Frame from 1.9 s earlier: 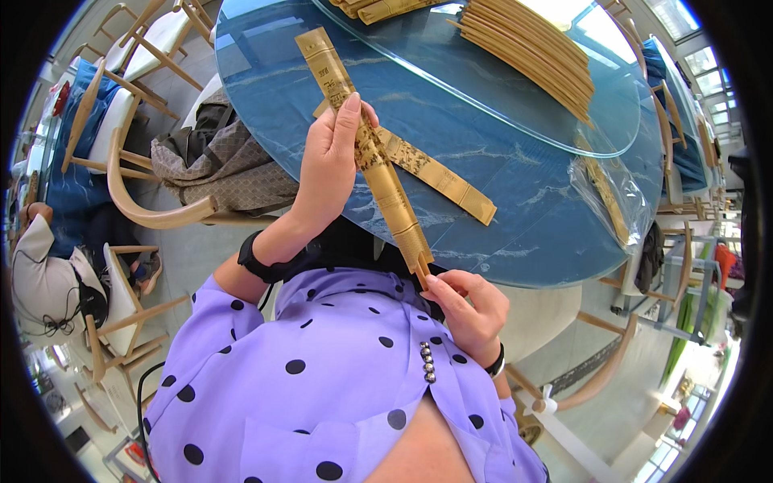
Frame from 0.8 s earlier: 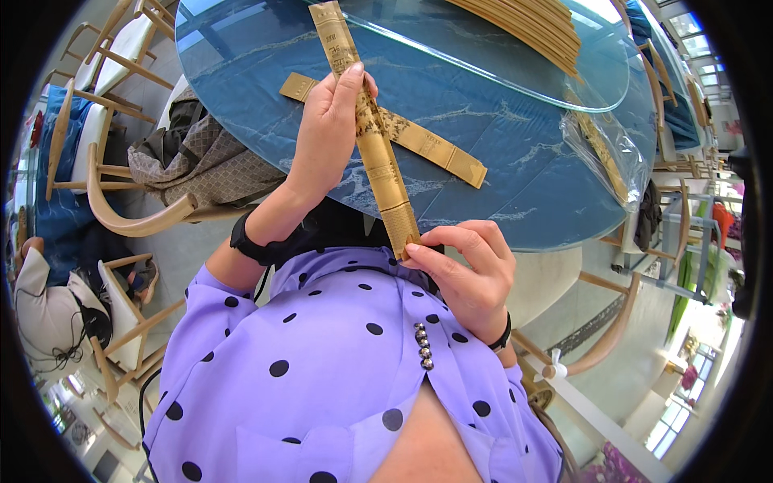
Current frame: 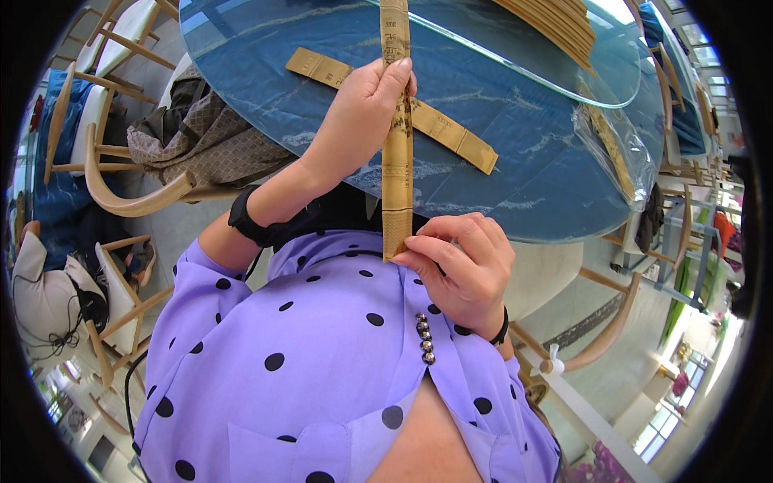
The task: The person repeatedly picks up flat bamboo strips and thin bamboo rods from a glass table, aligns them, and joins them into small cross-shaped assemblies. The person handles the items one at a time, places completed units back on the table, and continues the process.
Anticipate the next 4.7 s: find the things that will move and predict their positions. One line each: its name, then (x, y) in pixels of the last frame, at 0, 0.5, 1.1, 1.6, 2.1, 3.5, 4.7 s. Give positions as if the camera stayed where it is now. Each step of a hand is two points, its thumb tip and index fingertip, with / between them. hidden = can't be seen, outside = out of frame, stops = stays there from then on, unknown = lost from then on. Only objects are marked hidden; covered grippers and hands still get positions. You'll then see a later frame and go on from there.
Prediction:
gold printed paper chopstick sleeve: (397, 126) (398, 134) (404, 100) outside outside hidden hidden
pair of wooden chopsticks: hidden hidden hidden hidden hidden (515, 18) (455, 232)
left hand: (405, 58)/(409, 98) (410, 79)/(411, 117) (407, 109)/(410, 144) (351, 2)/outside outside (327, 149)/(332, 134) (399, 192)/(378, 204)
right hand: (398, 256)/(416, 243) (395, 265)/(387, 241) (390, 255)/(373, 238) (418, 210)/(425, 194) (528, 190)/(538, 185) (515, 29)/(523, 26) (427, 247)/(464, 235)

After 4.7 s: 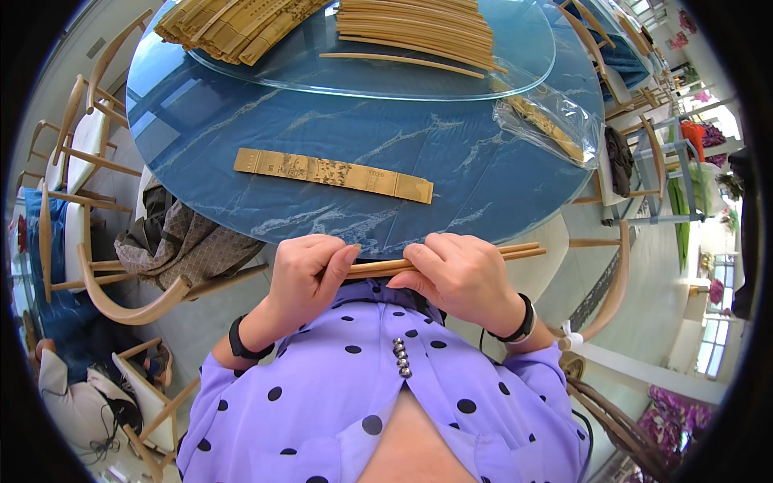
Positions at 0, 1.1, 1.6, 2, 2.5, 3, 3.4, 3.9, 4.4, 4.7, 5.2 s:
gold printed paper chopstick sleeve: (332, 173) (381, 179) (299, 218) (302, 205) (302, 207) (308, 194) (294, 178) (296, 174) (300, 167) (301, 150) (305, 136)
pair of wooden chopsticks: (411, 264) (498, 199) (462, 200) (465, 202) (456, 210) (459, 207) (488, 214) (484, 228) (478, 218) (481, 207) (452, 208)
left hand: (353, 248)/(341, 263) (385, 197)/(399, 168) (405, 259)/(406, 207) (402, 264)/(392, 218) (402, 254)/(389, 221) (398, 234)/(401, 206) (387, 221)/(395, 183) (396, 216)/(388, 186) (397, 187)/(384, 182) (397, 174)/(387, 172) (403, 160)/(396, 137)
right hand: (391, 285)/(419, 264) (468, 201)/(463, 185) (422, 232)/(409, 225) (423, 239)/(409, 231) (414, 233)/(410, 229) (414, 233)/(419, 224) (458, 227)/(493, 217) (447, 235)/(473, 210) (443, 227)/(467, 203) (446, 215)/(469, 182) (428, 214)/(444, 197)

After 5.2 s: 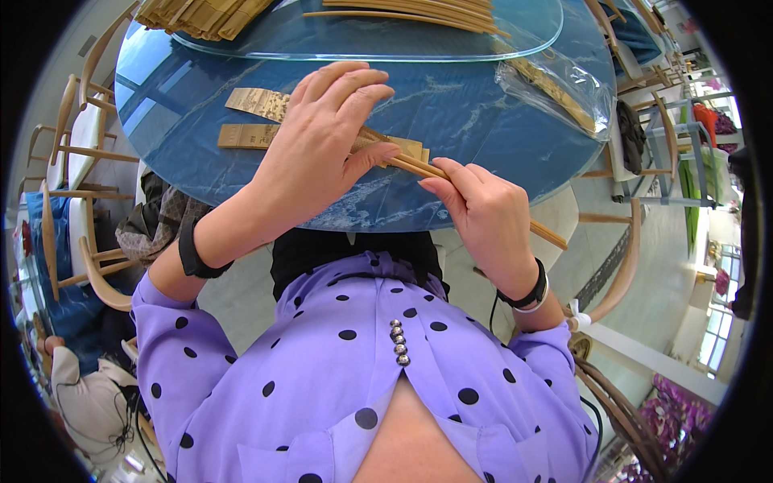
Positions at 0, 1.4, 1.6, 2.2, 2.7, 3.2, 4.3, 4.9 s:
gold printed paper chopstick sleeve: (283, 106) (138, 118) (142, 95) (188, 80) (165, 100) (156, 99) (175, 88) (189, 97)
pair of wooden chopsticks: (449, 178) (329, 173) (339, 171) (356, 169) (351, 180) (340, 171) (352, 168) (361, 176)
left hand: (389, 125)/(382, 100) (170, 133)/(216, 117) (191, 119)/(234, 106) (248, 113)/(283, 128) (228, 126)/(254, 159) (190, 120)/(246, 110) (226, 123)/(264, 138) (239, 124)/(297, 129)
right hand: (422, 184)/(440, 166) (399, 219)/(393, 191) (403, 235)/(400, 198) (412, 226)/(412, 194) (414, 235)/(413, 205) (407, 230)/(404, 200) (415, 233)/(416, 204) (412, 229)/(414, 200)

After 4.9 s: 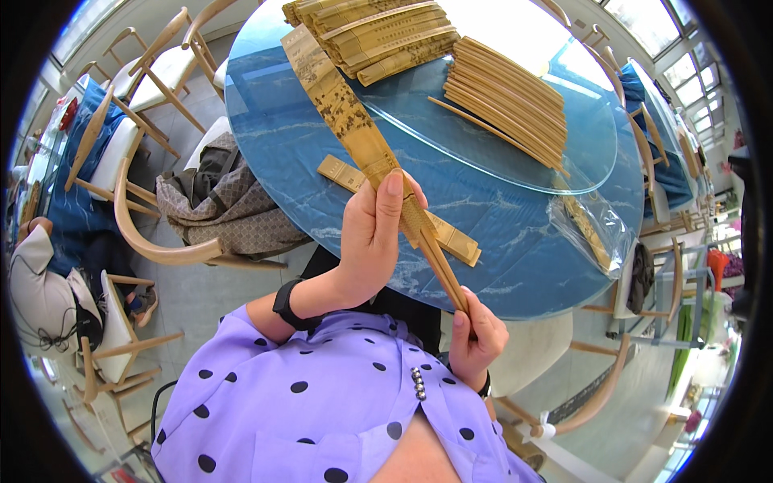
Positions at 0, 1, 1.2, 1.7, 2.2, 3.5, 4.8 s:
gold printed paper chopstick sleeve: (354, 128) (377, 147) (372, 151) (386, 163) (381, 163) (371, 160) (385, 157)
pair of wooden chopsticks: (432, 251) (446, 277) (445, 279) (451, 285) (452, 291) (450, 288) (422, 280)
left hand: (389, 176)/(419, 200) (393, 180)/(419, 199) (382, 165)/(412, 189) (393, 178)/(421, 200) (383, 167)/(407, 188) (356, 152)/(385, 168) (373, 123)/(396, 153)
right hand: (454, 305)/(465, 284) (449, 301)/(461, 278) (448, 302)/(460, 281) (449, 298)/(461, 276) (442, 297)/(453, 278) (442, 295)/(450, 305) (418, 302)/(428, 286)

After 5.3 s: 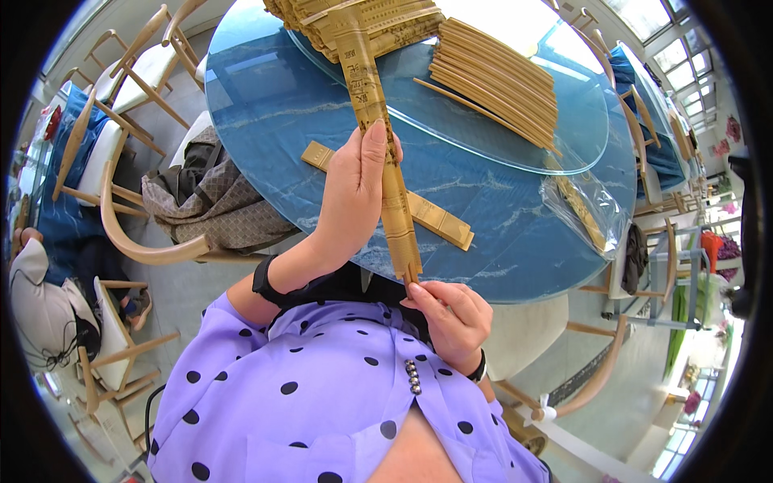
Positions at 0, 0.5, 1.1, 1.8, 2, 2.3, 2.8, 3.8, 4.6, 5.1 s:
gold printed paper chopstick sleeve: (382, 151) (386, 149) (390, 162) (402, 181) (402, 177) (403, 175) (402, 177) (400, 173) outside outside
left hand: (373, 122)/(394, 156) (380, 128)/(397, 162) (386, 143)/(399, 174) (404, 140)/(408, 175) (409, 139)/(408, 175) (412, 146)/(407, 179) (411, 146)/(408, 180) (402, 155)/(405, 187) outside (354, 23)/outside
right hand: (410, 302)/(415, 283) (405, 301)/(408, 284) (403, 296)/(408, 282) (401, 289)/(413, 277) (407, 291)/(412, 280) (407, 290)/(410, 279) (412, 290)/(411, 278) (403, 291)/(402, 277) (460, 259)/(471, 254) (498, 178)/(503, 167)

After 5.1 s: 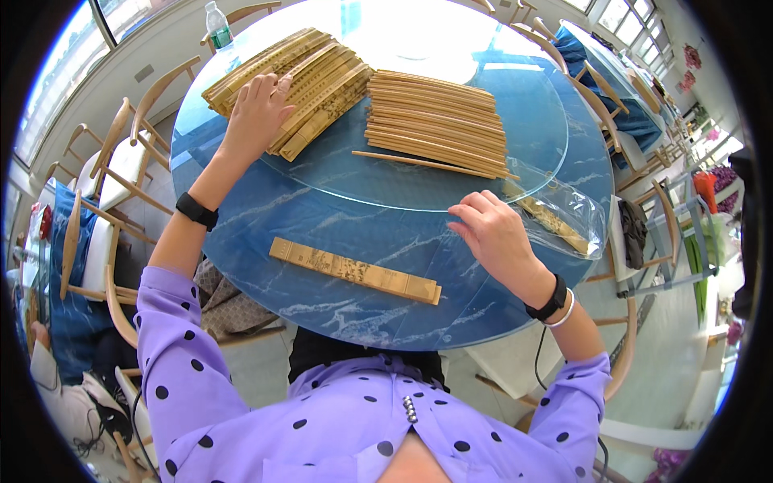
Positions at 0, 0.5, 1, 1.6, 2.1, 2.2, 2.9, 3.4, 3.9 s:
pair of wooden chopsticks: hidden (438, 156) (439, 154) (362, 326) (390, 368) (399, 361) (432, 356) (488, 329) (493, 302)
left hand: (292, 109)/(288, 81) (292, 285)/(289, 265) (311, 304)/(309, 290) (326, 323)/(340, 296) (315, 332)/(352, 340) (353, 336)/(359, 341) (394, 347)/(380, 360) (390, 297)/(402, 268) (397, 294)/(410, 269)
right hand: (456, 228)/(458, 217) (441, 159)/(445, 150) (442, 159)/(447, 154) (409, 340)/(412, 330) (392, 373)/(407, 360) (391, 375)/(419, 363) (395, 364)/(418, 357) (446, 330)/(475, 329) (463, 301)/(471, 297)

